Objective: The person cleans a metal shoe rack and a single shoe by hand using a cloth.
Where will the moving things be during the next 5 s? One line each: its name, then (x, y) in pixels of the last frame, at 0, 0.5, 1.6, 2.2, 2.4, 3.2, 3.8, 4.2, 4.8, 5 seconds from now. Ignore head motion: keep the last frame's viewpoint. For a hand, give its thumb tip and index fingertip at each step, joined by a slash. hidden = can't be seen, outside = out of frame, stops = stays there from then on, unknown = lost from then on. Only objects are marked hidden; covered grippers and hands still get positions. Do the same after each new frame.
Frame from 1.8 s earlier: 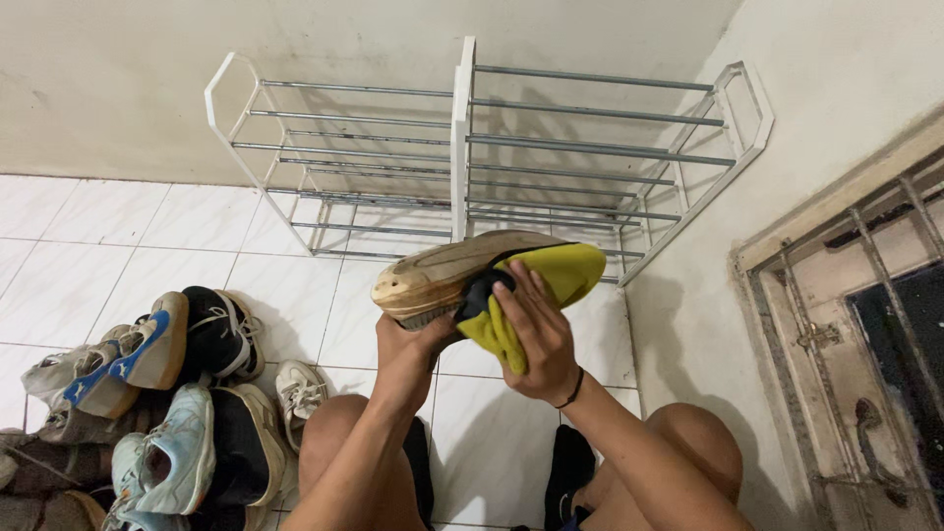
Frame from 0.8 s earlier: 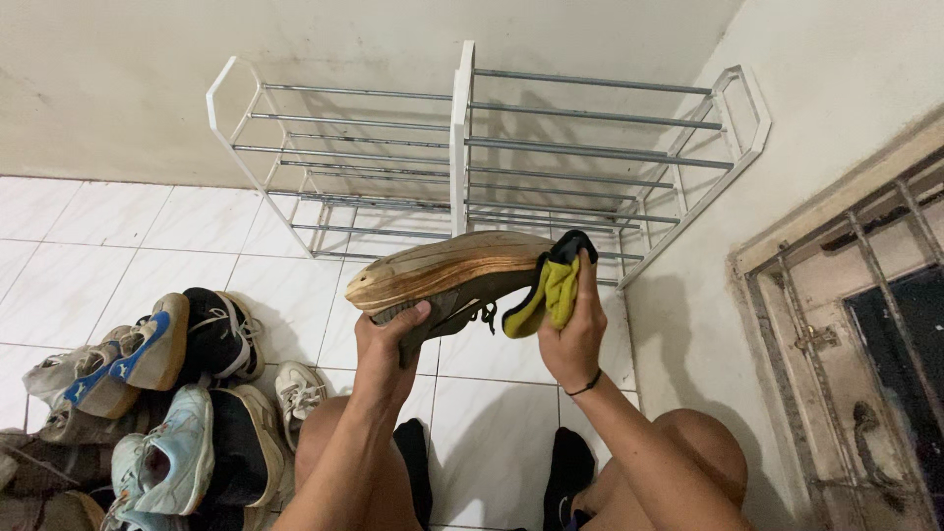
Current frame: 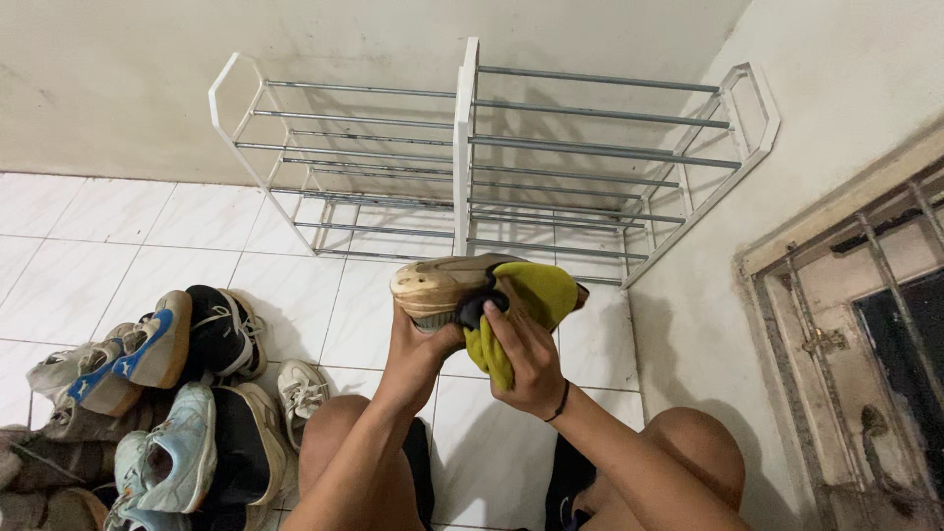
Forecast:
olive green sneaker: (465, 288) (468, 301) (477, 308) (450, 308) (460, 293) (463, 273) (510, 273) (518, 264) (515, 246) (517, 245)
yellow cloth with dark trim: (519, 307) (494, 337) (509, 339) (511, 341) (518, 331) (522, 344) (567, 330) (543, 337) (535, 322) (526, 332)
left hand: (465, 326)/(438, 274) (496, 363)/(487, 301) (502, 363)/(475, 280) (497, 373)/(482, 301) (502, 361)/(473, 282) (473, 342)/(488, 300) (490, 363)/(540, 337) (485, 331)/(436, 298) (464, 309)/(451, 290) (452, 306)/(439, 290)
right hand: (492, 339)/(491, 299) (477, 351)/(469, 319) (485, 355)/(515, 306) (498, 323)/(508, 286) (518, 306)/(508, 297) (515, 345)/(520, 295) (550, 301)/(529, 303) (540, 296)/(522, 283) (518, 333)/(549, 288) (487, 402)/(499, 326)

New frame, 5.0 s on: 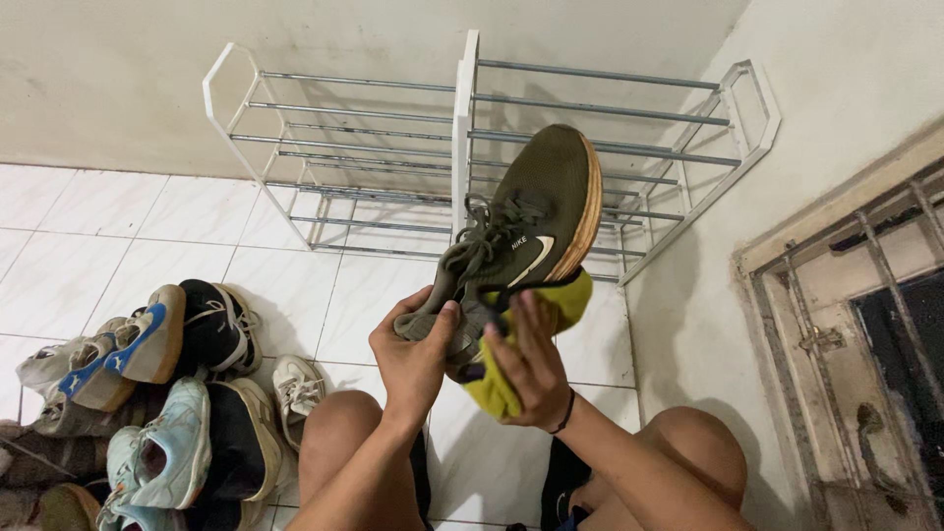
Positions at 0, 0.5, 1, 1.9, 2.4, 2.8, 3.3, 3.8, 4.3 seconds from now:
olive green sneaker: (516, 243) (506, 263) (507, 250) (503, 269) (495, 278) (498, 279) (499, 280) (494, 295) (497, 293)
yellow cloth with dark trim: (524, 332) (572, 275) (517, 329) (517, 330) (563, 289) (518, 338) (552, 309) (538, 314) (558, 287)
left hand: (449, 304)/(436, 288) (440, 316)/(429, 292) (434, 316)/(422, 289) (417, 326)/(422, 300) (407, 325)/(413, 303) (409, 324)/(410, 332) (407, 325)/(408, 337) (417, 327)/(421, 342) (422, 331)/(424, 345)
right hand: (483, 401)/(496, 325) (557, 284)/(576, 245) (465, 378)/(478, 322) (482, 393)/(479, 328) (538, 306)/(545, 264) (473, 378)/(487, 322) (512, 354)/(530, 295) (505, 330)/(527, 285) (557, 286)/(578, 234)

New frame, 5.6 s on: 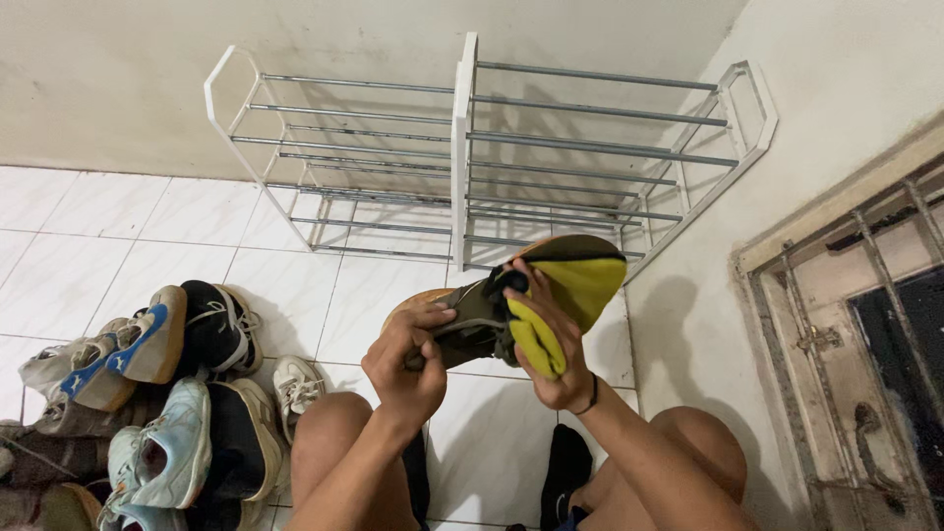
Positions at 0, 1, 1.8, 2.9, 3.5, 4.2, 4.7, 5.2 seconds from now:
olive green sneaker: (487, 310) (483, 330) (478, 329) (502, 311) (473, 305) (477, 304) (471, 282) (474, 285)
yellow cloth with dark trim: (563, 301) (560, 318) (560, 317) (595, 298) (548, 287) (543, 287) (543, 260) (534, 286)
left hand: (428, 333)/(427, 347) (451, 348)/(454, 374) (467, 356)/(464, 380) (399, 319)/(401, 336) (400, 318)/(400, 330) (394, 315)/(405, 314) (387, 310)/(392, 311) (403, 308)/(413, 308)
right hand: (520, 339)/(512, 289) (518, 344)/(513, 297) (494, 343)/(487, 296) (555, 287)/(570, 252) (497, 327)/(502, 267) (504, 325)/(523, 269) (517, 310)/(516, 277) (495, 331)/(498, 291)

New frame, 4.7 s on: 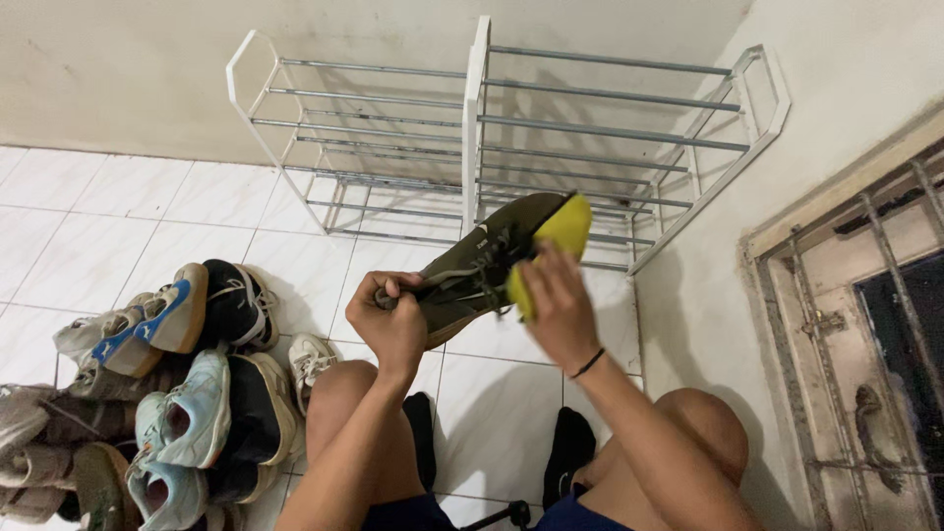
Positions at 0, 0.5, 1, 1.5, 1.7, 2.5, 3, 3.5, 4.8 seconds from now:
olive green sneaker: (481, 267) (484, 270) (490, 262) (513, 260) (508, 266) (511, 255) (505, 260) (520, 249) (501, 320)
yellow cloth with dark trim: (552, 248) (542, 274) (557, 258) (518, 308) (527, 303) (527, 299) (546, 282) (525, 306) (546, 325)
left hand: (399, 292)/(404, 293) (413, 291)/(423, 291) (419, 297)/(413, 298) (438, 302)/(436, 301) (436, 303)/(432, 301) (437, 300)/(433, 299) (436, 299)/(425, 299) (444, 298)/(437, 299) (489, 310)/(483, 317)
right hand: (524, 298)/(525, 264) (503, 318)/(507, 278) (518, 298)/(518, 274) (475, 354)/(474, 320) (482, 337)/(481, 309) (480, 338)/(478, 302) (495, 314)/(506, 283) (468, 344)/(470, 313) (524, 332)/(516, 291)

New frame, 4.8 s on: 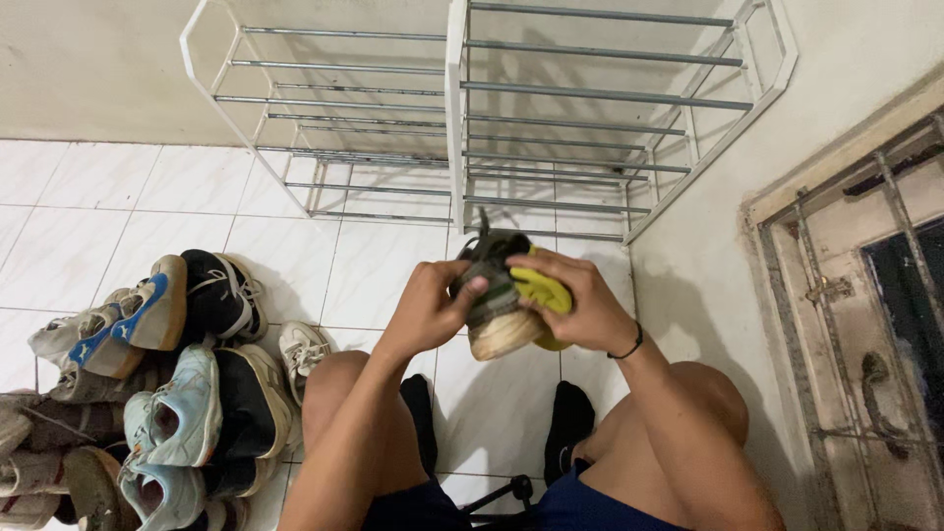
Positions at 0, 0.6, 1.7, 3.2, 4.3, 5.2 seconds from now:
olive green sneaker: (496, 292) (483, 271) (442, 295) (454, 233) (485, 242) (431, 267)
yellow cloth with dark trim: (543, 295) (525, 295) (519, 290) (493, 292) (505, 279) (514, 326)
left hand: (483, 282)/(477, 290) (475, 250)/(476, 274) (482, 267)/(496, 293) (410, 240)/(420, 227) (447, 242)/(462, 233) (485, 268)/(490, 262)
right hand: (520, 304)/(510, 261) (504, 336)/(488, 277) (502, 282)/(498, 232) (461, 327)/(456, 288) (473, 307)/(471, 280) (512, 258)/(505, 242)

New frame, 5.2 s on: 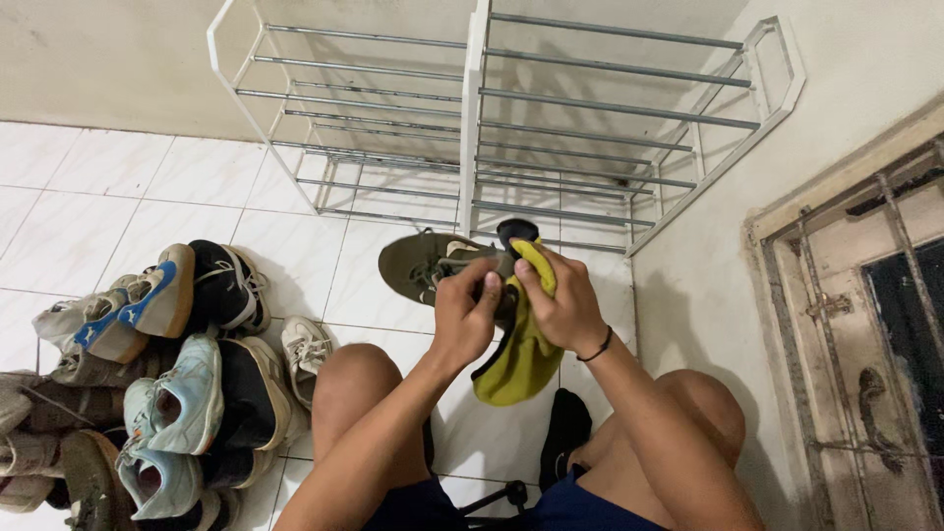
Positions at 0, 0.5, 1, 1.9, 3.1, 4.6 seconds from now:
olive green sneaker: (443, 270) (479, 260) (476, 254) (534, 284) (583, 245) (600, 205)
yellow cloth with dark trim: (522, 332) (528, 337) (528, 351) (582, 396) (625, 307) (605, 257)
left hand: (496, 274)/(501, 267) (516, 313)/(506, 318) (504, 350)/(499, 352) (559, 380)/(537, 381) (561, 256)/(554, 257) (580, 215)/(582, 212)
right hand: (523, 265)/(516, 249) (533, 281)/(510, 261) (539, 315)/(513, 289) (553, 342)/(566, 324) (613, 260)/(616, 257) (617, 226)/(620, 224)

